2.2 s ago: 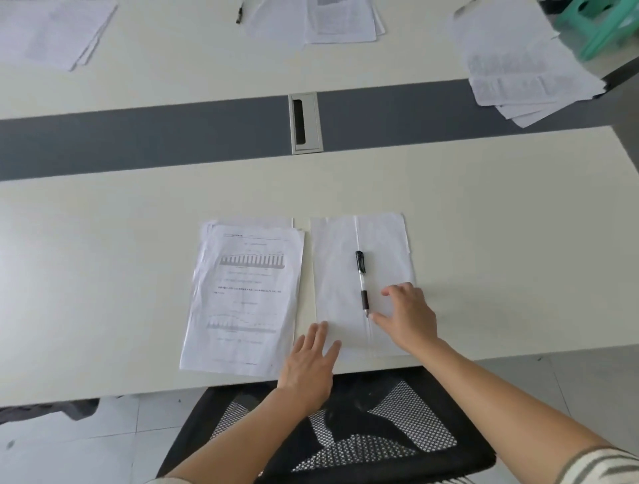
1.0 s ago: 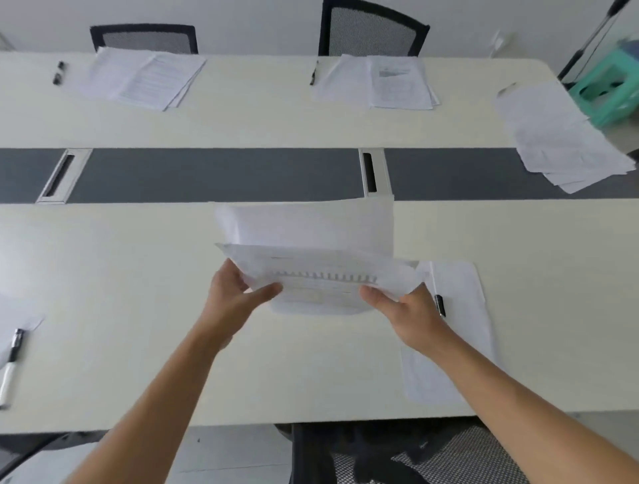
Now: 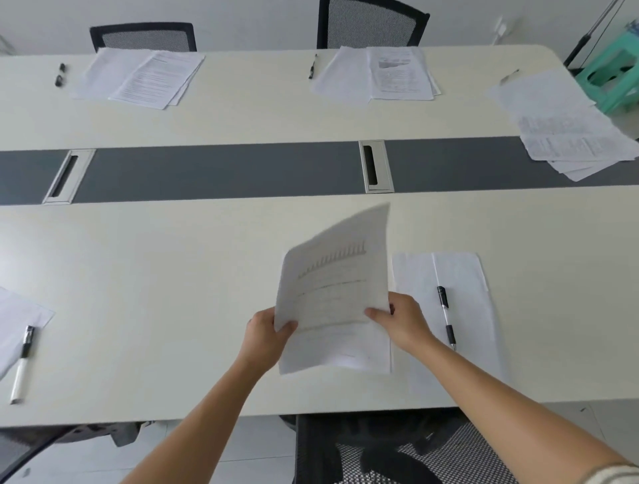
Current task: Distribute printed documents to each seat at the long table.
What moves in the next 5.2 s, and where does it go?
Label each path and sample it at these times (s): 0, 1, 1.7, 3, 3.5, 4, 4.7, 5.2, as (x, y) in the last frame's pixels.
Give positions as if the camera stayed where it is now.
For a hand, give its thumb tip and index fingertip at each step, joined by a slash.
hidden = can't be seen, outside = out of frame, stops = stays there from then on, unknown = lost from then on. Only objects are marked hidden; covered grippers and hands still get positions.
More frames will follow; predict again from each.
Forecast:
printed paper stack with a diagram: (334, 297) (344, 316) (341, 291) stops
blank white sheet: (18, 321) (18, 321) (18, 321) (18, 321) (18, 321) (18, 321) (18, 321) outside
white pen with black cap: (22, 363) (22, 363) (22, 363) (22, 363) (22, 363) (22, 363) (22, 363) (39, 343)
left hand: (290, 322)/(291, 325) (333, 377)/(333, 341) (336, 369)/(333, 344) outside outside outside outside outside
right hand: (367, 310)/(368, 311) (425, 354)/(435, 321) (430, 348)/(438, 323) outside outside outside outside (16, 375)/(29, 371)

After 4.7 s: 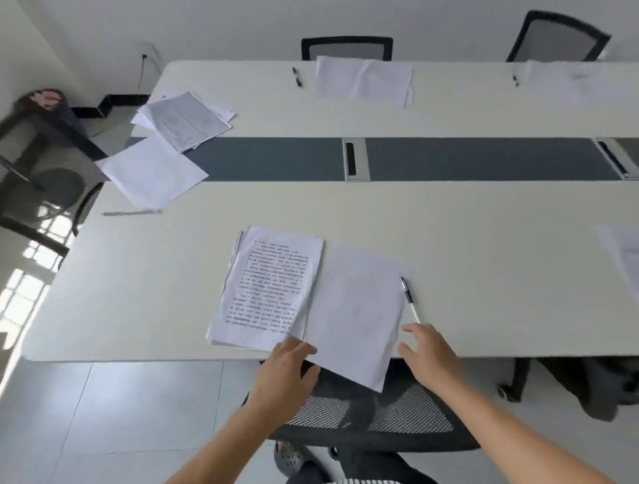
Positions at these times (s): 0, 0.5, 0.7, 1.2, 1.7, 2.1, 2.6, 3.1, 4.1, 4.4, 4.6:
printed paper stack with dense text: (268, 288) (268, 288) (268, 288) (268, 288) (279, 306) (263, 275) (291, 274) (285, 273) (300, 288) (306, 287) (309, 286)
blank white sheet: (354, 311) (361, 301) (387, 294) (388, 293) (388, 293) (388, 293) (388, 293) (388, 293) (390, 293) (398, 293) (398, 293)
white pen with black cap: (410, 300) (422, 292) (412, 281) (391, 290) (397, 287) stops
left hand: (319, 358)/(318, 340) (349, 362)/(357, 332) (385, 352)/(387, 329) (329, 323)/(324, 302) (272, 361)/(265, 329) (241, 294)/(214, 269) (250, 280)/(249, 282) (250, 289)/(256, 289) (297, 340)/(296, 300) (302, 338)/(301, 299) (305, 338)/(303, 298)
right hand: (401, 343)/(402, 328) (428, 315)/(429, 313) (416, 299)/(419, 298) (392, 307)/(401, 304) (302, 298)/(307, 299) (293, 273)/(291, 280) (308, 278)/(312, 270) (314, 295)/(319, 300) (376, 325)/(388, 293) (383, 325)/(394, 293) (382, 323)/(393, 291)

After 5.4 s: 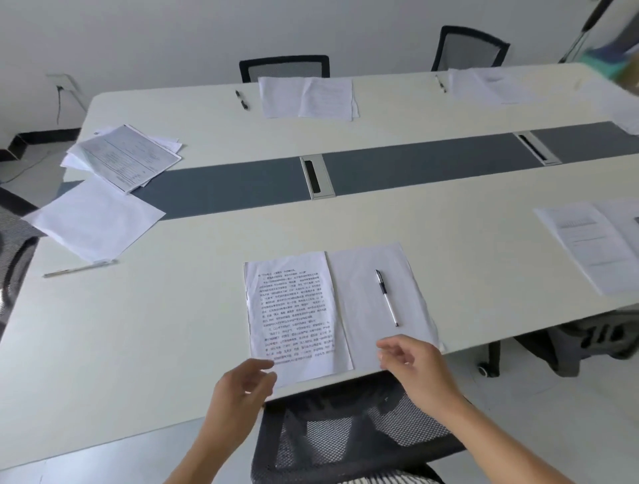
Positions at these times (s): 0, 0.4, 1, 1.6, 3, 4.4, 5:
stack of printed forms: (124, 157) (124, 157) (124, 157) (124, 157) (124, 157) (124, 157) (114, 145)
left hand: (272, 378)/(277, 371) outside outside unknown
right hand: (378, 354)/(374, 347) (350, 435)/(344, 430) outside outside outside outside (66, 173)/(83, 184)

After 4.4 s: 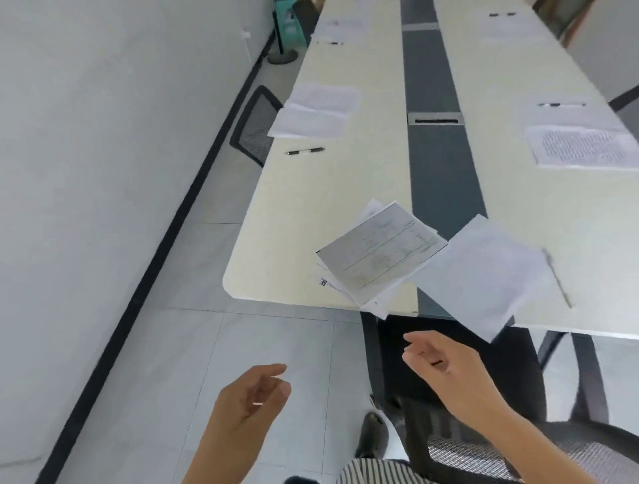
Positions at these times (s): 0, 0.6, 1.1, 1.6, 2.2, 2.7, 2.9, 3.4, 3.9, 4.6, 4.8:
stack of printed forms: (379, 254) (373, 250) (363, 244) (368, 242) (368, 242) (368, 242) (369, 240) (366, 267) (362, 222) (393, 207) (394, 234)
blank white sheet: (481, 275) (481, 271) (488, 262) (496, 255) (510, 257) stops
pale yellow pen: (558, 278) (558, 278) (558, 278) (559, 268) (503, 258) (515, 263) stops
left hand: (288, 391)/(291, 376) (355, 276)/(361, 261) (360, 285)/(361, 268) (459, 314)/(463, 288) (473, 318)/(478, 293) (461, 305)/(463, 283) (389, 262)/(385, 248) (333, 298)/(330, 278) (334, 223)/(323, 204) (355, 201)/(358, 188) (353, 235)/(358, 225)
right hand: (404, 359)/(401, 344) (427, 290)/(444, 275) (467, 305)/(470, 288) (563, 287)/(567, 290) (499, 273)/(518, 265) (504, 283)/(530, 273) (484, 257)/(498, 252) (393, 252)/(410, 258) (386, 215)/(383, 206) (412, 218)/(415, 206) (399, 258)/(406, 247)

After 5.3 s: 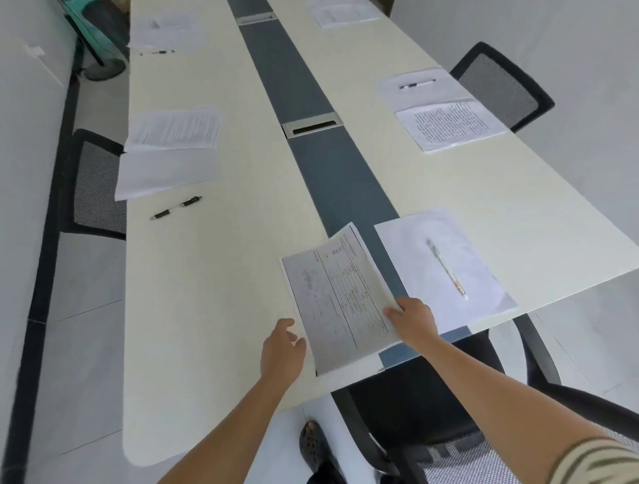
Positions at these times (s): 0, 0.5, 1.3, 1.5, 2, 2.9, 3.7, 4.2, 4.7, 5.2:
stack of printed forms: (339, 299) (348, 299) (358, 296) stops
left hand: (301, 337)/(294, 320) (356, 359)/(349, 328) (368, 348)/(359, 333) (359, 406)/(359, 396) outside outside outside outside outside outside
right hand: (388, 307)/(385, 317) (441, 309)/(448, 285) (441, 306)/(438, 297) (435, 355)/(427, 349) outside outside outside outside outside (7, 121)/(8, 114)

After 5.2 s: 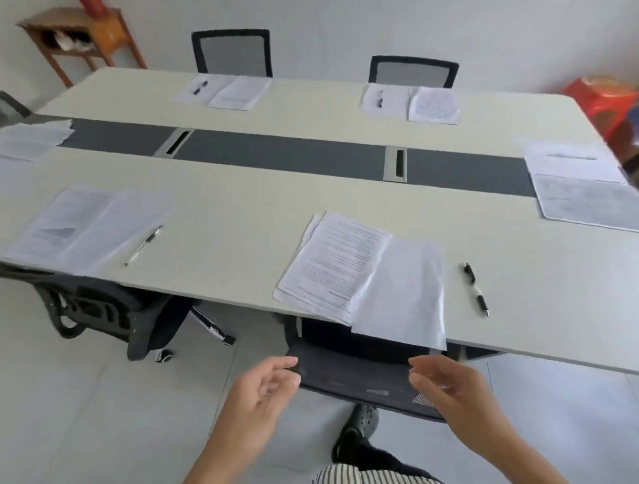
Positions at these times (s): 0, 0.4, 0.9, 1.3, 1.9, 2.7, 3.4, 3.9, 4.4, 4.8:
printed paper stack with fine text: (333, 265) (333, 265) (334, 264) (339, 269) (327, 221) (332, 250) (340, 260) stops
blank white sheet: (404, 292) (403, 286) (427, 285) (435, 284) (435, 284) (435, 284) (429, 284) (423, 277) stops
black and white click pen: (476, 289) (476, 289) (476, 289) (476, 289) (476, 289) (476, 289) (476, 289) (476, 289) (478, 282) (424, 266)
left hand: (301, 378)/(301, 366) (336, 305)/(336, 294) (338, 308)/(337, 286) (312, 298)/(307, 277) (293, 229)/(278, 209) (284, 243)/(283, 235) (326, 293)/(333, 269) (328, 298)/(334, 273) stops
right hand: (410, 380)/(407, 369) (395, 309)/(399, 286) (425, 309)/(427, 286) (369, 270)/(383, 274) (347, 220)/(344, 218) (358, 260)/(354, 262) (404, 308)/(419, 282) (406, 292)/(421, 273) (479, 298)/(482, 300) (422, 281)/(426, 284)

